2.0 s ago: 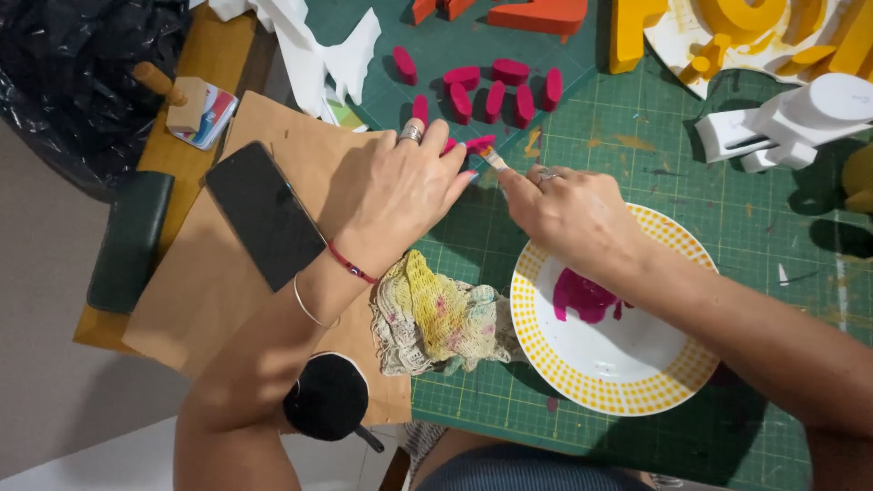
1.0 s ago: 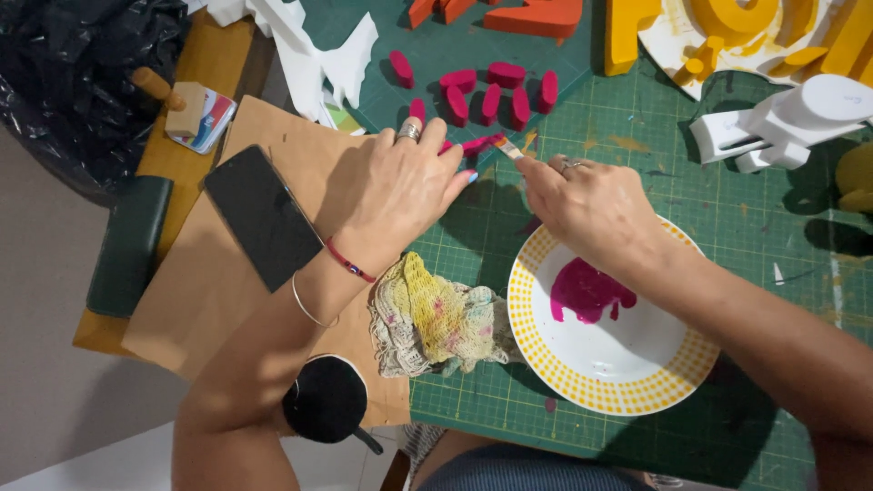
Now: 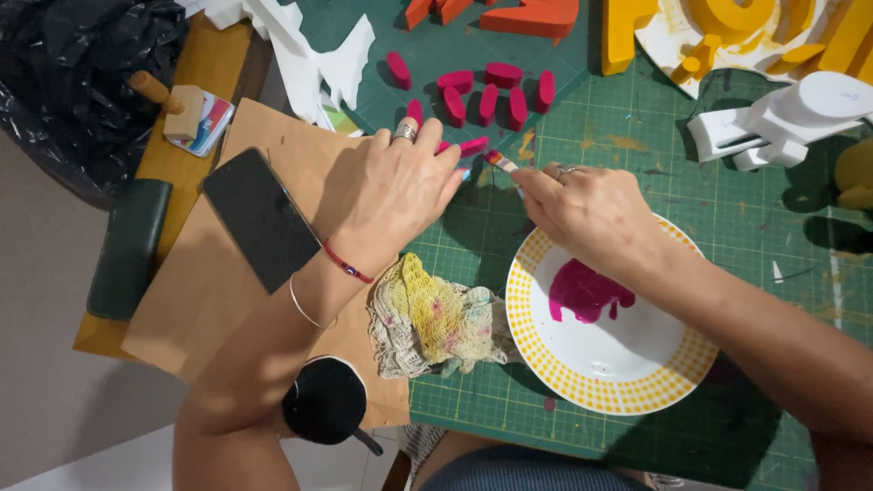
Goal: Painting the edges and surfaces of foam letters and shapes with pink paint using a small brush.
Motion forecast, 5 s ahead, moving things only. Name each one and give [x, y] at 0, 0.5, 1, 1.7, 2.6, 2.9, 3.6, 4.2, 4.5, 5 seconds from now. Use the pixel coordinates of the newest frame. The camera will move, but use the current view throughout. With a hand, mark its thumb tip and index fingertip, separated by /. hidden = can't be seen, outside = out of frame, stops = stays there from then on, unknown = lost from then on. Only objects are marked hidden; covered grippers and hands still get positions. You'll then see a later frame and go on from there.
small wooden-handled paintbrush: [511, 169] [502, 155] [503, 155] [514, 157] [496, 158] [494, 159] [495, 159] [507, 154] [509, 154] [515, 150]
right hand: [532, 190]/[527, 183] [517, 178]/[520, 177] [523, 179]/[518, 172] [535, 181]/[526, 172] [511, 180]/[504, 174] [510, 180]/[500, 175] [512, 180]/[501, 172] [527, 181]/[519, 172] [529, 181]/[520, 169] [536, 179]/[524, 162]

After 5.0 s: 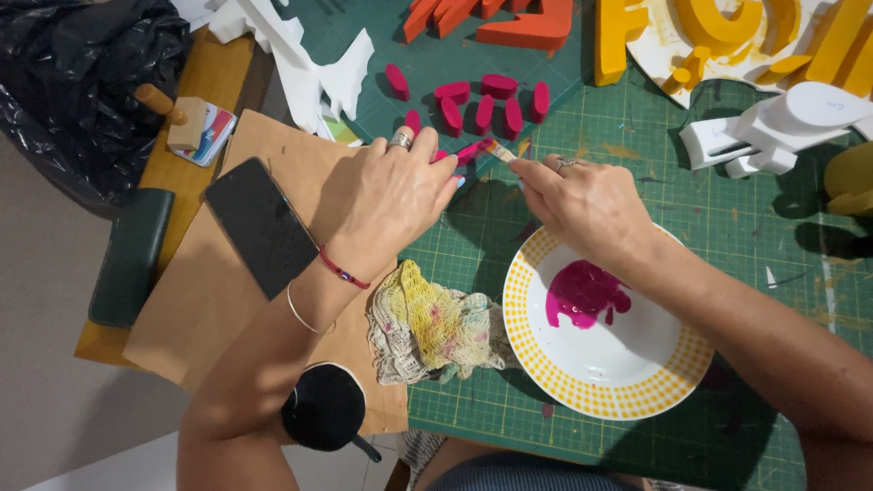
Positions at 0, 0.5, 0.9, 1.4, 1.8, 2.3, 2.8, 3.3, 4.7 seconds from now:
small wooden-handled paintbrush: [510, 158] [520, 153] [561, 156] [634, 98] [624, 100] [647, 122] [692, 192] [706, 202] hidden
long white zigzag foam shape: hidden hidden hidden hidden hidden hidden [194, 4] outside [744, 135]
left hand: [453, 182]/[449, 165] [453, 182]/[448, 165] [450, 177]/[446, 159] [471, 171]/[461, 156] [475, 172]/[474, 147] [245, 46]/[243, 10] [283, 28]/[264, 33] [267, 4]/[251, 28] [656, 296]/[647, 313]
right hand: [532, 186]/[520, 169] [541, 179]/[530, 166] [585, 183]/[569, 169] [657, 111]/[641, 94] [652, 108]/[638, 98] [685, 134]/[665, 116] [738, 215]/[720, 184] [748, 223]/[731, 194] [693, 250]/[683, 223]

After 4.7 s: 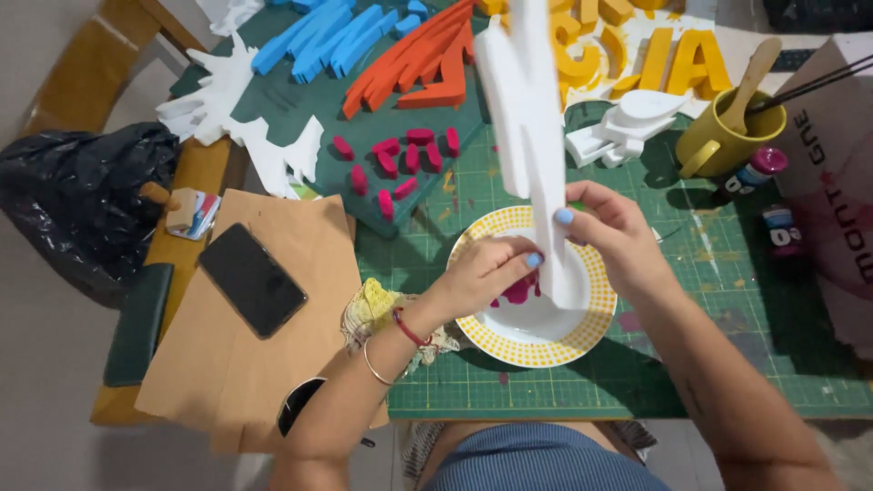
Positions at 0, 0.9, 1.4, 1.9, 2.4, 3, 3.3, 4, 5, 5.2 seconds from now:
small wooden-handled paintbrush: hidden [570, 234] [574, 162] [579, 184] [568, 260] [619, 221] [645, 223] [615, 241] [602, 242] [603, 243]
long white zigzag foam shape: [532, 123] [494, 199] [459, 195] [455, 207] [451, 229] [466, 241] [476, 246] [481, 267] stops
left hand: [538, 252]/[541, 269] [469, 229]/[477, 189] [434, 197]/[441, 164] [433, 208]/[441, 181] [437, 206]/[460, 206] [448, 216]/[486, 237] [467, 238]/[495, 232] [489, 266]/[507, 234] [485, 279]/[498, 241] [484, 277]/[497, 239]
right hand: [556, 213]/[549, 198] [568, 254]/[559, 246] [585, 209]/[578, 190] [591, 221]/[578, 208] [580, 261]/[579, 267] [644, 239]/[639, 232] [677, 243]/[665, 237] [628, 262]/[626, 259] [611, 264]/[602, 255] [606, 264]/[600, 255]

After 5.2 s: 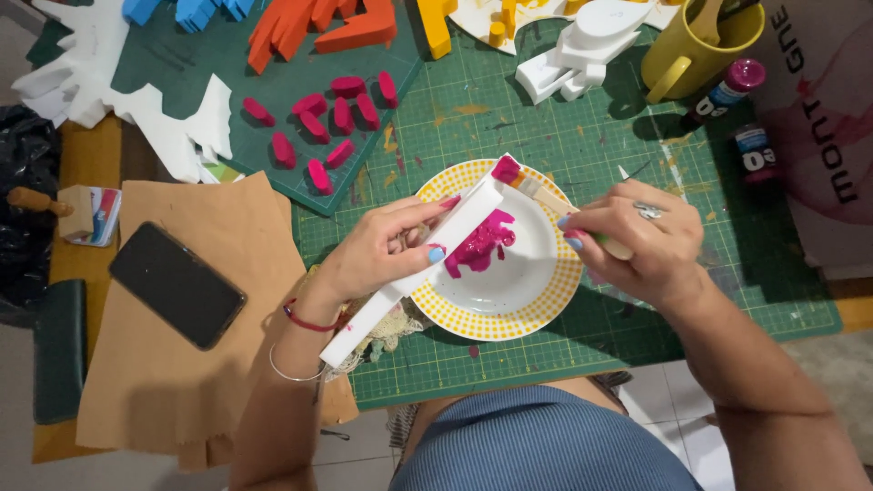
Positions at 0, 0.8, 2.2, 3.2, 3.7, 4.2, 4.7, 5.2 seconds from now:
small wooden-handled paintbrush: [562, 206] [570, 190] [633, 174] [624, 171] [618, 172] [593, 174] [622, 170] [613, 168]
long white zigzag foam shape: [430, 251] [427, 255] [409, 272] [410, 275] [410, 275] [414, 273] [420, 265] [416, 228]
left hand: [436, 252]/[447, 205] [432, 253]/[452, 207] [391, 262]/[411, 268] [380, 262]/[408, 267] [379, 257]/[403, 271] [389, 263]/[408, 277] [396, 259]/[415, 259] [398, 217]/[426, 196]
right hand: [567, 231]/[559, 220] [589, 212]/[577, 209] [692, 156]/[662, 155] [671, 155]/[649, 154] [663, 153]/[635, 154] [635, 149]/[606, 149] [679, 145]/[651, 145] [659, 171]/[635, 169]

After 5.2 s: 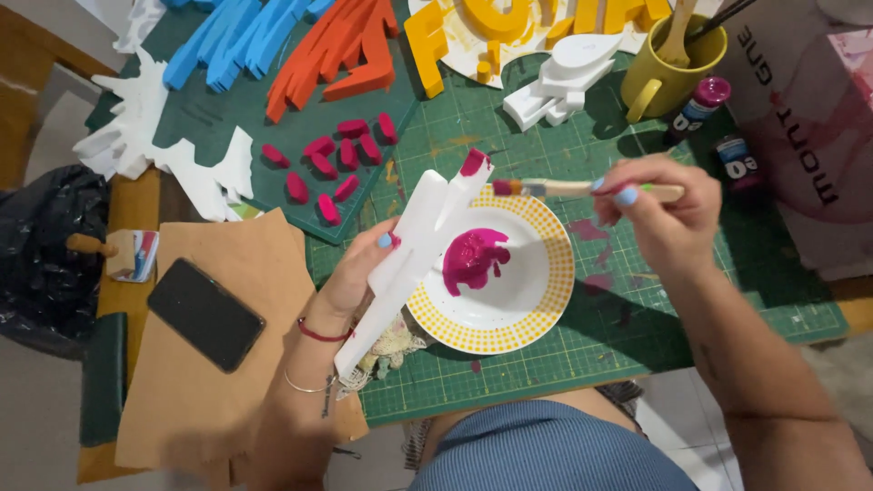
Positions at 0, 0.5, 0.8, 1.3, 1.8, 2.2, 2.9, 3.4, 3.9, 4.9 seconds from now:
small wooden-handled paintbrush: [580, 188] [573, 185] [523, 232] [526, 226] [601, 183] [608, 201] [609, 195] [569, 210] [567, 217] [554, 211]
long white zigzag foam shape: [413, 252] [416, 256] [417, 253] [421, 255] [426, 273] [427, 271] [429, 269] [429, 256] [430, 254] [436, 256]
left hand: [395, 243]/[423, 223] [407, 239]/[439, 222] [409, 238]/[438, 220] [405, 242]/[435, 227] [408, 273]/[438, 246] [408, 273]/[437, 251] [417, 269]/[448, 249] [419, 260]/[437, 231] [423, 259]/[438, 226] [435, 268]/[439, 221]
right hand: [620, 188]/[601, 187] [602, 196]/[581, 194] [541, 258]/[527, 254] [539, 248]/[523, 247] [649, 177]/[630, 189] [653, 181]/[629, 206] [651, 170]/[630, 201] [583, 223]/[574, 219] [587, 241]/[576, 231] [587, 242]/[563, 224]

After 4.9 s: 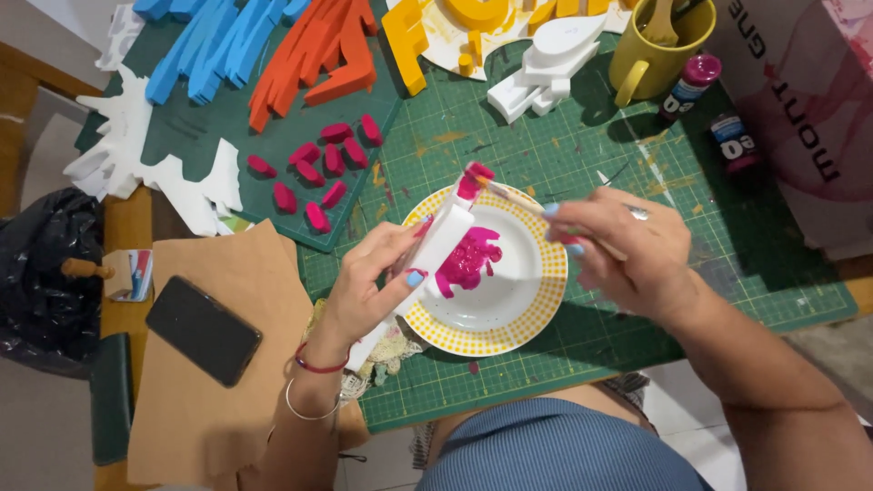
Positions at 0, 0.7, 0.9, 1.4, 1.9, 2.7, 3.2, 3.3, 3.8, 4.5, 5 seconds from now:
small wooden-handled paintbrush: [535, 209] [527, 211] [528, 225] [517, 234] [519, 230] [526, 224] [539, 224] [535, 231] [496, 268] [518, 236] [503, 238]
long white zigzag foam shape: [423, 259] [420, 255] [423, 254] [423, 254] [422, 253] [416, 253] [401, 251] [389, 241] [390, 250] [400, 266] [409, 278]
left hand: [422, 272]/[424, 223] [424, 274]/[423, 222] [424, 275]/[424, 224] [424, 274]/[425, 223] [420, 275]/[422, 224] [415, 269]/[417, 219] [400, 261]/[406, 219] [382, 249]/[393, 216] [385, 232]/[402, 205] [393, 239]/[418, 228] [414, 262]/[435, 239]
right hand: [570, 240]/[545, 222] [539, 242]/[529, 227] [543, 253]/[529, 241] [533, 256]/[523, 250] [535, 251]/[525, 247] [540, 248]/[527, 240] [556, 251]/[540, 236] [540, 241]/[533, 233] [497, 276]/[496, 272] [534, 257]/[520, 246] [509, 253]/[500, 246]

